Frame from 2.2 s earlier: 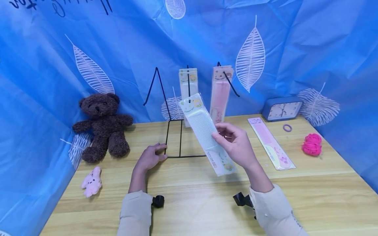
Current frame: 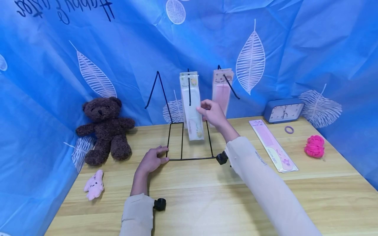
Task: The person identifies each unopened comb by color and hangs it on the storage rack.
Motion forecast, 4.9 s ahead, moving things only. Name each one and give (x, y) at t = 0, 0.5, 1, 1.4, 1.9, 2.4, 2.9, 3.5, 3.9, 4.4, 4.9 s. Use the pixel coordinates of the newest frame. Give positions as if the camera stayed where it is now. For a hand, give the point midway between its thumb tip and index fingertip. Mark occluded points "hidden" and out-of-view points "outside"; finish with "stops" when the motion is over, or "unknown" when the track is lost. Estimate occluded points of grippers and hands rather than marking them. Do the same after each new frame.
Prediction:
packaged pink comb: (273, 145) (273, 145) (273, 145) (273, 145) (273, 145) (273, 145) (273, 145) (273, 144) (274, 145) (276, 141) (273, 134)
right hand: (196, 107) (198, 106) (207, 116) (224, 122) (248, 124) (260, 127) (267, 132) (271, 136) (272, 137) (275, 132) (273, 121)

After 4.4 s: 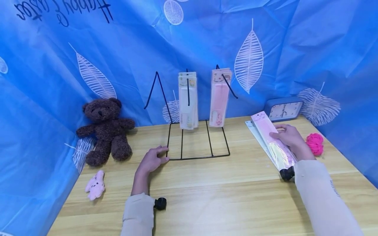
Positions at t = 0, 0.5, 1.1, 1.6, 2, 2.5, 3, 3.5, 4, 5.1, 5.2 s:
packaged pink comb: (273, 140) (270, 133) (268, 122) (266, 117) (268, 126) (264, 128) (257, 130) (255, 130) (244, 130) (225, 111) (225, 110)
right hand: (275, 131) (272, 120) (272, 111) (272, 109) (274, 117) (273, 123) (264, 123) (260, 123) (250, 124) (229, 107) (229, 105)

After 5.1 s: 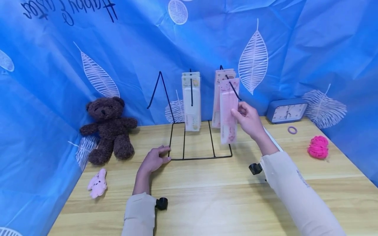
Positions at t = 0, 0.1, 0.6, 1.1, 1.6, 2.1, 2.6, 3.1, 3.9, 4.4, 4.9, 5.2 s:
packaged pink comb: (229, 111) (228, 110) (227, 106) (225, 103) (223, 99) stops
packaged pale green comb: (273, 140) (273, 140) (273, 140) (273, 140) (273, 140) (273, 140) (273, 140) (273, 140) (270, 147) stops
right hand: (233, 107) (232, 106) (231, 101) (230, 101) (232, 111) (245, 118) (257, 124) (268, 129) (272, 141) (274, 140) (273, 137) (272, 135)

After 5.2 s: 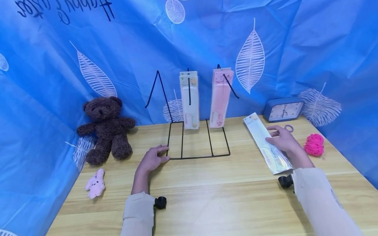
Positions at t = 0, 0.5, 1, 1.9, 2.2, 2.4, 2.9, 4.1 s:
packaged pale green comb: (268, 143) (266, 133) (269, 132) (255, 123) (253, 118) (247, 117) (229, 124) (213, 130)
right hand: (269, 133) (271, 124) (275, 121) (268, 117) (265, 115) (260, 117) (242, 125) (225, 130)

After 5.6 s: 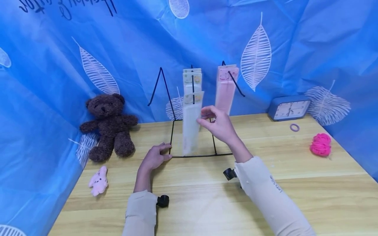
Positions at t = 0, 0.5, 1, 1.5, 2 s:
packaged pale green comb: (192, 124) (196, 117) (195, 111) (195, 107) (195, 104)
right hand: (199, 116) (199, 115) (198, 108) (198, 104) (198, 100)

